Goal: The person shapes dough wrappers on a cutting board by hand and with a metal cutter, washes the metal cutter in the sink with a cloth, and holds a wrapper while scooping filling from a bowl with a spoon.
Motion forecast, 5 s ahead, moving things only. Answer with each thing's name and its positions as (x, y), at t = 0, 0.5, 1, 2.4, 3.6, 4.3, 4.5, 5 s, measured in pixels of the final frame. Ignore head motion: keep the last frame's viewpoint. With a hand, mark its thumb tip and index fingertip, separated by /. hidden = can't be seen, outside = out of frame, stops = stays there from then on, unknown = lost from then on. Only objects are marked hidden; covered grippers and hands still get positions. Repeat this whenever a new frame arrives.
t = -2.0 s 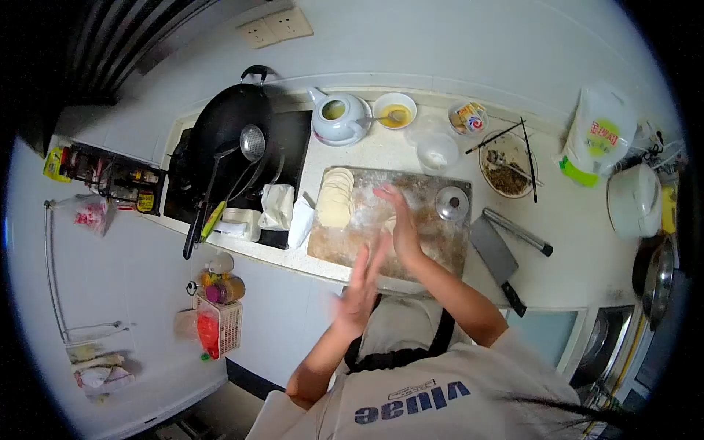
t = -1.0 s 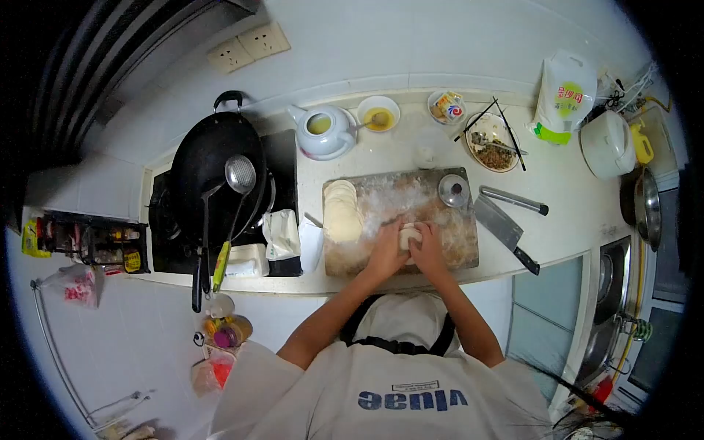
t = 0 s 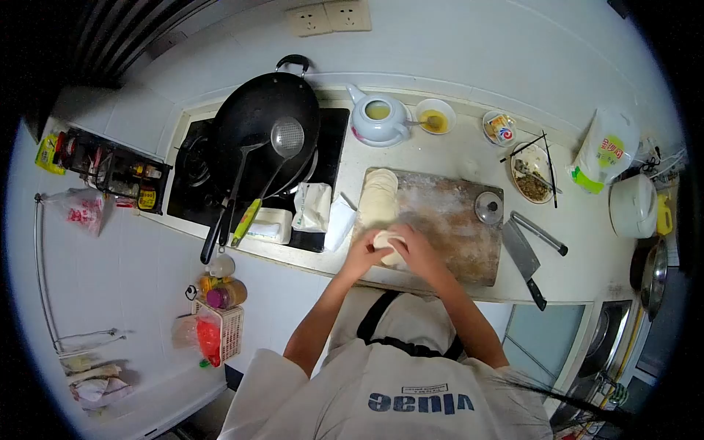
round dough wrapper: (388, 245) (381, 222) (376, 224) (388, 226) (470, 260) (464, 248) (464, 248) (466, 265)
steel rolling pin with black end: (539, 233) (539, 233) (539, 233) (539, 233) (539, 234) (478, 258) (479, 259) (474, 276)
left hand: (390, 247)/(386, 231) (379, 240)/(375, 213) (372, 255)/(375, 232) (390, 243)/(389, 218) (466, 249)/(465, 249) (460, 240)/(455, 215) (459, 245)/(455, 218) (454, 284)/(454, 250)
right hand: (395, 240)/(395, 228) (394, 233)/(398, 213) (388, 226)/(394, 214) (432, 247)/(436, 236) (535, 239)/(541, 228) (468, 263)/(472, 241) (469, 257)/(482, 229) (474, 286)/(482, 264)

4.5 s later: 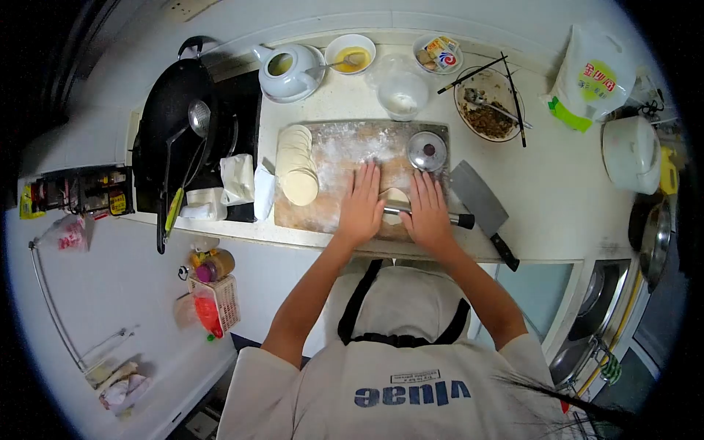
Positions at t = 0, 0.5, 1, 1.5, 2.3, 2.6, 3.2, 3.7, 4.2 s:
round dough wrapper: (393, 205) (391, 226) (398, 239) (385, 234) (388, 220) (388, 220) (378, 250) (368, 264) (378, 251)
steel rolling pin with black end: (418, 214) (415, 234) (423, 235) (421, 257) (409, 205) (406, 216) (408, 245) (402, 272) (421, 225)
left hand: (385, 202)/(375, 170) (384, 247)/(377, 208) (386, 236)/(388, 226) (375, 201)/(380, 199) (376, 195)/(369, 164) (366, 237)/(361, 205) (369, 255)/(379, 222) (370, 225)/(384, 230) (361, 215)/(386, 196)
right hand: (402, 214)/(414, 179) (415, 247)/(420, 221) (429, 242)/(427, 226) (435, 259)/(426, 249) (408, 215)/(413, 185) (401, 248)/(407, 215) (426, 242)/(430, 237) (434, 262)/(435, 252) (425, 239)/(439, 227)

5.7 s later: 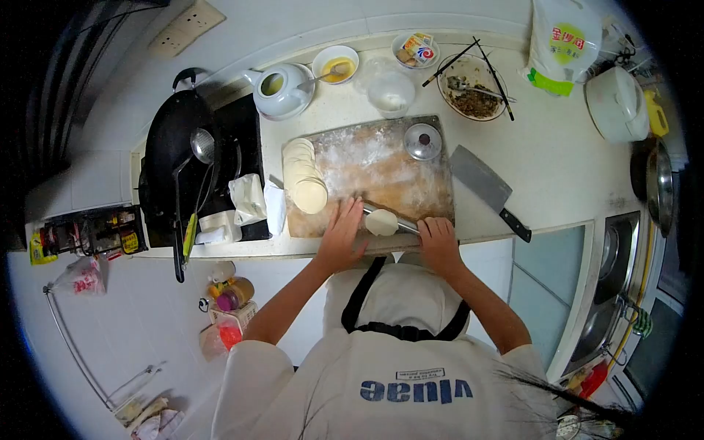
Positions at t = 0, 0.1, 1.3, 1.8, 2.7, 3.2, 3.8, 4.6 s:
round dough wrapper: (381, 222) (382, 227) (400, 201) (448, 182) (392, 194) (378, 198) (403, 221) (387, 205)
steel rolling pin with black end: (405, 224) (408, 224) (499, 179) (516, 162) stops
left hand: (365, 243)/(359, 204) (368, 239)/(360, 196) (399, 194)/(398, 188) (421, 168)/(429, 166) (372, 178)/(399, 174) (368, 182)/(392, 170) (412, 217)/(403, 178) (376, 200)/(376, 191)
right hand: (421, 239)/(421, 220) (423, 235)/(423, 218) (509, 192)/(514, 181) (484, 181)/(474, 177) (393, 218)/(399, 204) (391, 222)/(402, 185) (404, 197)/(402, 198) (419, 144)/(428, 132)

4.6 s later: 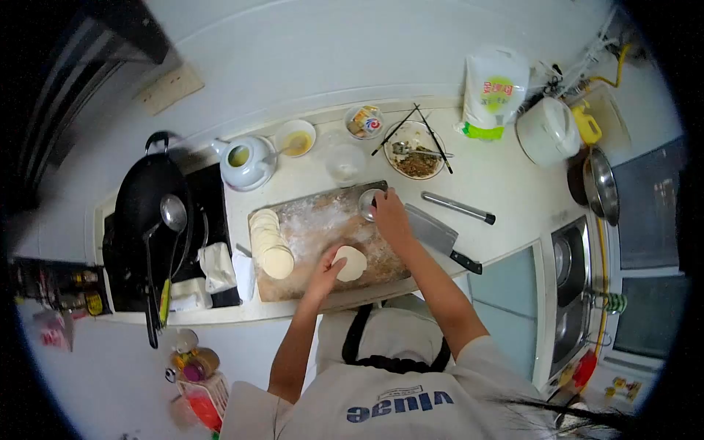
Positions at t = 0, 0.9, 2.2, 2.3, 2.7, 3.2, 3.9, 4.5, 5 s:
round metal cutter cup: (372, 205) (580, 278) (595, 314) (594, 314) (583, 298) (514, 225) (406, 193) stops
left hand: (339, 260)/(338, 252) (583, 290)/(591, 267) (599, 320)/(607, 302) (598, 320)/(606, 302) (587, 307)/(594, 288) (529, 242)/(527, 215) (419, 206)/(400, 180) (416, 203)/(400, 179) (350, 263)/(333, 255)
right hand: (373, 207)/(379, 196) (581, 298)/(579, 297) (591, 308)/(595, 298) (592, 307)/(596, 297) (594, 312)/(601, 309) (553, 295)/(552, 299) (487, 277)/(492, 282) (477, 265)/(483, 267) (436, 257)/(438, 258)

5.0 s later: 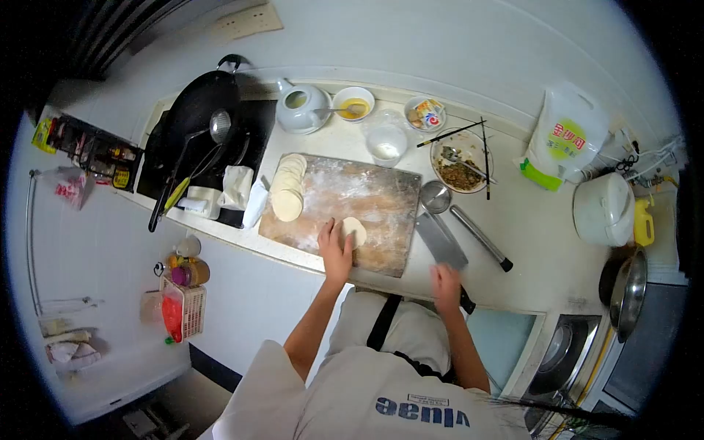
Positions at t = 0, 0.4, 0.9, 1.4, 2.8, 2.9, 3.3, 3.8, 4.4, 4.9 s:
round dough wrapper: (353, 232) (357, 230) (376, 213) (371, 212) (400, 192) (398, 191) (389, 200) (410, 191) (399, 192) (389, 191)
metal spoon: (464, 164) (464, 164) (464, 164) (464, 164) (464, 164) (464, 164) (465, 163) (479, 162) (481, 181) (488, 159)
left hand: (349, 236)/(337, 221) (351, 233)/(347, 227) (343, 212)/(348, 206) (367, 212)/(372, 203) (383, 173)/(405, 171) (378, 170)/(403, 166) (381, 185)/(395, 182) (403, 177)/(412, 180) (393, 176)/(402, 178) (381, 174)/(394, 178)
right hand: (431, 271)/(434, 274) (372, 240)/(376, 227) (370, 222)/(369, 214) (496, 187)/(498, 193) (508, 156)/(514, 153) (505, 164)/(510, 167) (492, 167)/(494, 172) (483, 172)/(482, 166) (486, 194)/(484, 185) (492, 181)/(492, 172)

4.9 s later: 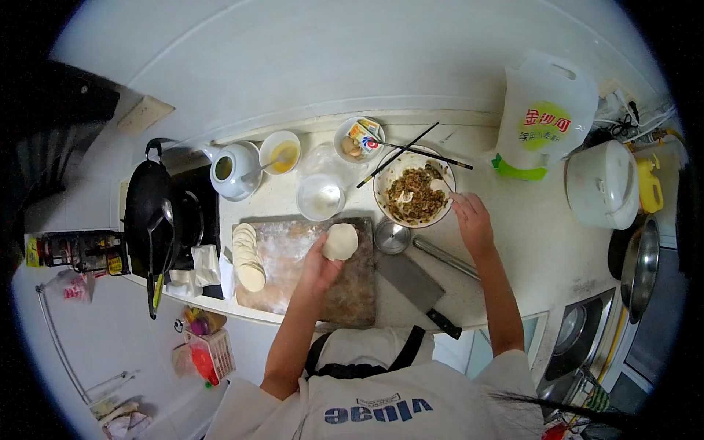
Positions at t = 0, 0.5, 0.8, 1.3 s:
metal spoon: (443, 181) (417, 205) (412, 211) (430, 202)
right hand: (452, 210)/(450, 199) (415, 226)/(418, 216) (430, 228)/(432, 221) (463, 204)/(446, 206)

